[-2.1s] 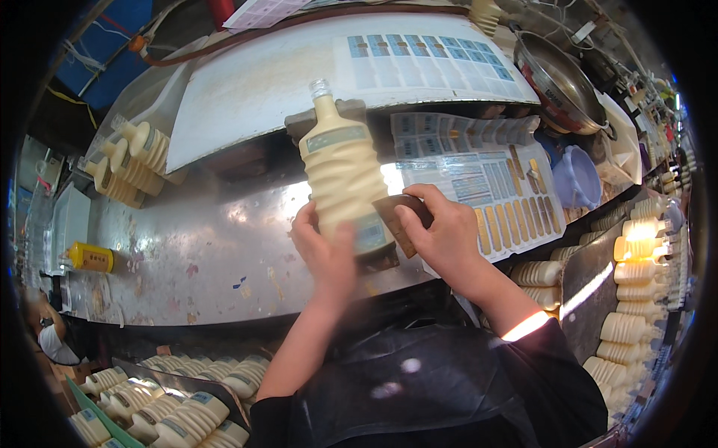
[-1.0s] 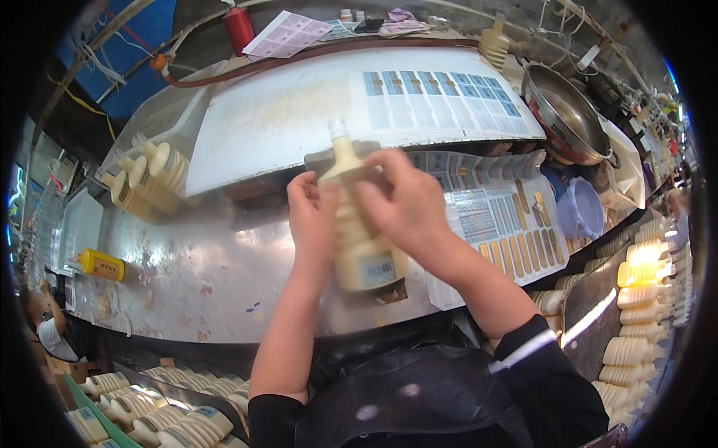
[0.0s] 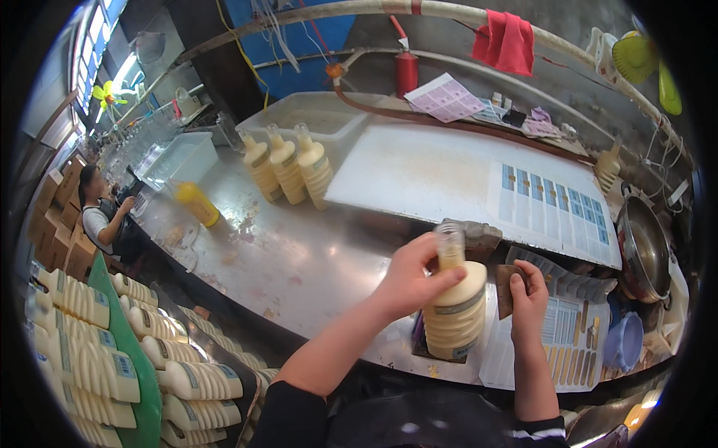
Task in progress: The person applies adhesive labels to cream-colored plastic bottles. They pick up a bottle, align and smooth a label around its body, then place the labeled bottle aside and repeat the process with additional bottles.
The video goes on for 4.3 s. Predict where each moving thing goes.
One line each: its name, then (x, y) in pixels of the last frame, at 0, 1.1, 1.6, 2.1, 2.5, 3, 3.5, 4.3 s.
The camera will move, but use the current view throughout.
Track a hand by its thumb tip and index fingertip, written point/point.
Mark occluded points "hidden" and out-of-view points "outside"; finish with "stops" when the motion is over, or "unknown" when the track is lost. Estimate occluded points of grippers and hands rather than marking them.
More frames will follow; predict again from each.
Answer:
cream ribbed bottle: (454, 305) (226, 173) (232, 176) (237, 179) stops
cream ribbed bottle: hidden hidden hidden hidden hidden (534, 347) (467, 283) (470, 284)
brown scraper card: (507, 289) (551, 322) hidden hidden hidden (571, 361) (474, 338) (498, 413)
left hand: (459, 268)/(452, 254) (208, 172)/(206, 163) unknown
right hand: (517, 273)/(516, 261) (561, 324)/(566, 310) unknown

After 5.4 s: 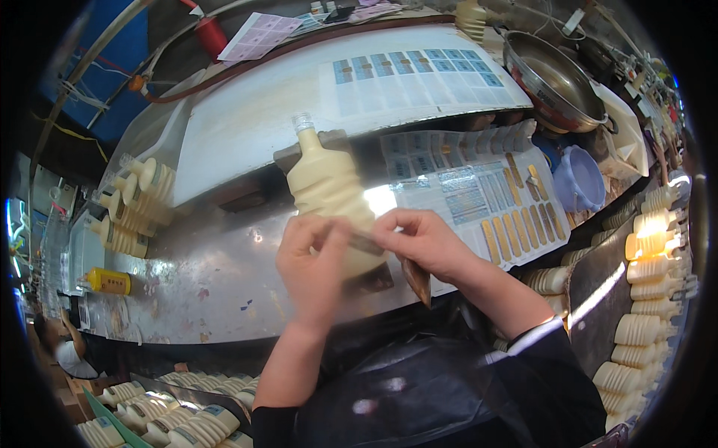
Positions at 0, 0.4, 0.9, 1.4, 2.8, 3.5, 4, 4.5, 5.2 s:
brown scraper card: (416, 278) (377, 211) (367, 215) (364, 213) (377, 218) (377, 213) (369, 216) (371, 214) (381, 204)
gold strip label: (361, 240) (326, 182) (324, 193) (322, 193) (322, 193) (323, 191) stops
left hand: (344, 225)/(342, 226) (304, 183)/(300, 190) (301, 189)/(296, 197) (300, 188)/(295, 196) (311, 187)/(293, 175) (310, 185)/(295, 177) (312, 181)/(298, 177) stops
right hand: (376, 236)/(373, 239) (343, 163)/(353, 172) (339, 168)/(354, 176) (339, 167)/(354, 176) (343, 169)/(336, 166) (342, 165)/(335, 165) (332, 172)/(339, 168) (335, 167)/(339, 166) (356, 156)/(345, 157)

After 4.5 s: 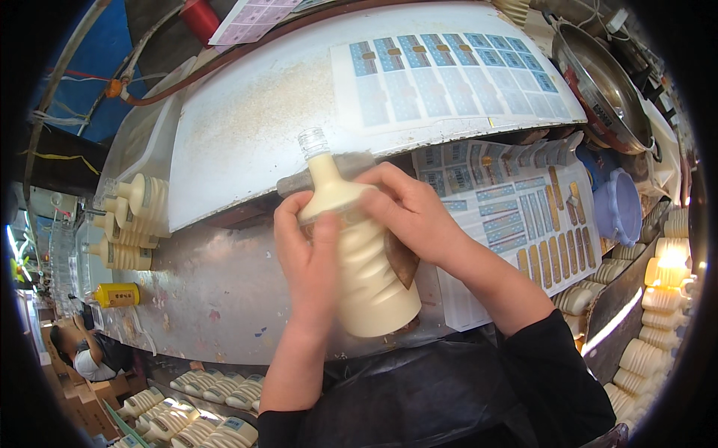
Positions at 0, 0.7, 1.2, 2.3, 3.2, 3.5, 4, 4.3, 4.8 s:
brown scraper card: (402, 259) (414, 248) (408, 200) (375, 208) (413, 265) stops
left hand: (329, 213)/(312, 200) (322, 212)/(313, 197) (300, 216)/(306, 199) (301, 217)/(323, 197) (292, 217)/(327, 196) (310, 213)/(331, 200) (304, 215)/(328, 200) (311, 210)/(338, 199) (297, 214)/(336, 196)
right hand: (358, 200)/(361, 190) (385, 186)/(370, 180) (408, 188)/(409, 170) (384, 183)/(391, 172) (365, 207)/(375, 189) (362, 213)/(374, 186) (364, 213)/(376, 188) (368, 211)/(380, 189) (371, 209)/(382, 187)

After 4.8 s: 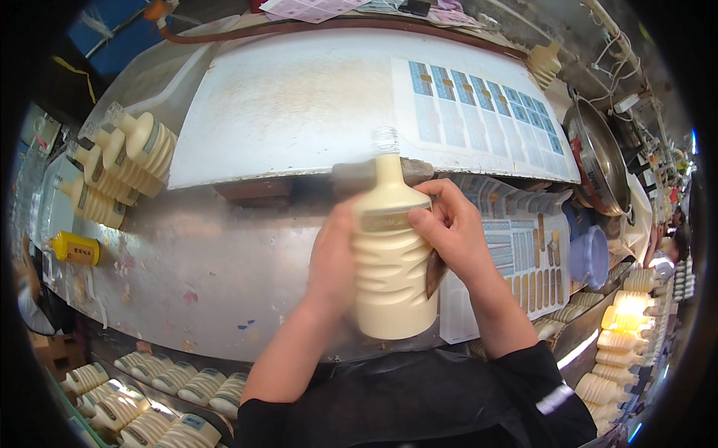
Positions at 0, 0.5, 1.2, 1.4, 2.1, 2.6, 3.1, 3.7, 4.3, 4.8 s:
brown scraper card: (434, 270) (445, 264) (406, 250) (390, 244) (399, 199) (404, 171) (370, 162) (405, 174) (425, 177) (430, 177)
left hand: (336, 204)/(370, 196) (382, 214)/(376, 196) (340, 213)/(363, 198) (331, 213)/(364, 198) (334, 213)/(366, 200) (361, 209)/(362, 201) (343, 206)/(361, 199) (352, 204)/(366, 200) (405, 278)/(359, 210) (399, 277)/(337, 209)
right hand: (410, 215)/(416, 197) (420, 210)/(417, 197) (395, 283)/(379, 267) (380, 292)/(362, 267) (376, 274)/(357, 260) (414, 180)/(417, 147) (376, 195)/(379, 157) (412, 186)/(415, 152) (429, 184)/(432, 152) (433, 184)/(438, 155)

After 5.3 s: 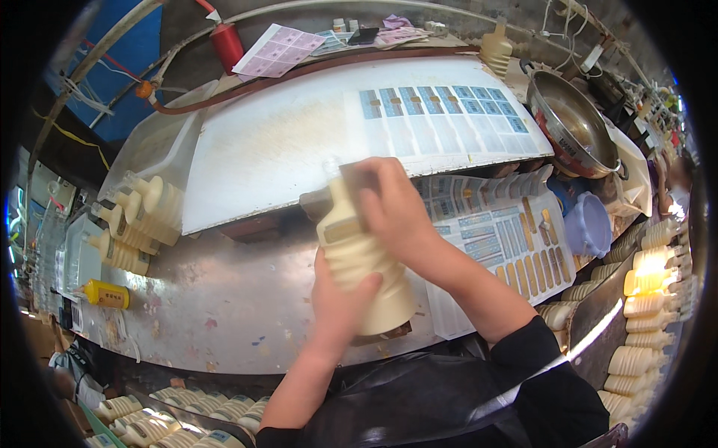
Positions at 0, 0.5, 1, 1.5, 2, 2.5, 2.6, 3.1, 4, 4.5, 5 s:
cream ribbed bottle: (365, 263) (376, 274) (364, 263) (360, 264) (360, 265) (359, 261) stops
brown scraper card: (359, 188) (386, 191) (409, 194) (472, 193) (475, 201) (473, 236) (464, 280) (453, 302) (435, 334) stops
gold strip label: (346, 228) (348, 227) (351, 226) (340, 230) (345, 235) (347, 219) (350, 216) stops
blue label with gold patch: (448, 100) (448, 100) (448, 100) (448, 100) (455, 133) (451, 183) (426, 215) (378, 301) stops
left hand: (376, 272)/(335, 241) (374, 266)/(337, 234) (371, 281)/(316, 231) (360, 295)/(313, 253) (364, 299)/(318, 257) (372, 317)/(326, 280) (374, 320)/(326, 282) (360, 297)/(331, 271) (357, 303)/(330, 274) stops
right hand: (366, 191)/(363, 167) (321, 215)/(318, 201) (413, 201)/(421, 167) (468, 147)/(467, 144) (469, 162)/(468, 156) (460, 200)/(455, 192) (443, 246)/(432, 238) (421, 313)/(409, 308) (399, 296)/(392, 278) stops

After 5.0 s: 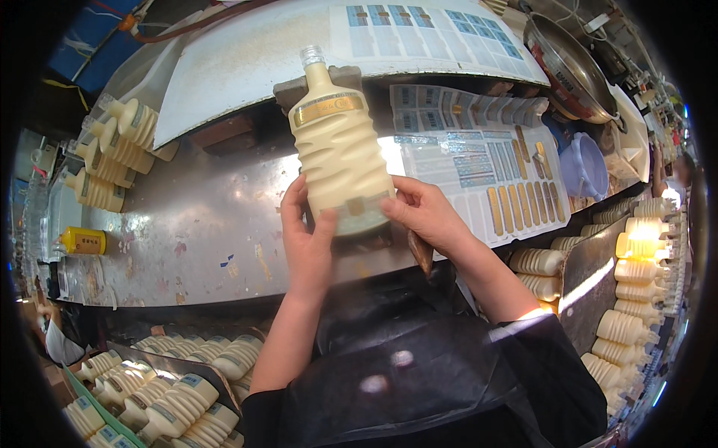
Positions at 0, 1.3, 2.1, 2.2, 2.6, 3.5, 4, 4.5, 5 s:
brown scraper card: (421, 250) (436, 232) (429, 264) (429, 264) (416, 254) (408, 254) (416, 209) (396, 203) (374, 196)
blue label with gold patch: (356, 211) (371, 205) (336, 216) (338, 215) (352, 212) (355, 212) (356, 210) (359, 209) (349, 213)
left hand: (332, 207)/(304, 176) (360, 227)/(315, 191) (337, 230)/(307, 193) (337, 231)/(306, 194) (308, 220)/(299, 186) (334, 209)/(303, 188) (327, 205)/(304, 185) (308, 207)/(311, 187) (323, 202)/(304, 181)
right hand: (380, 203)/(373, 184) (414, 170)/(388, 183) (405, 216)/(374, 188) (406, 217)/(374, 188) (386, 195)/(375, 178) (375, 205)/(372, 185) (407, 183)/(392, 179) (370, 261)/(354, 252) (386, 200)/(388, 168)

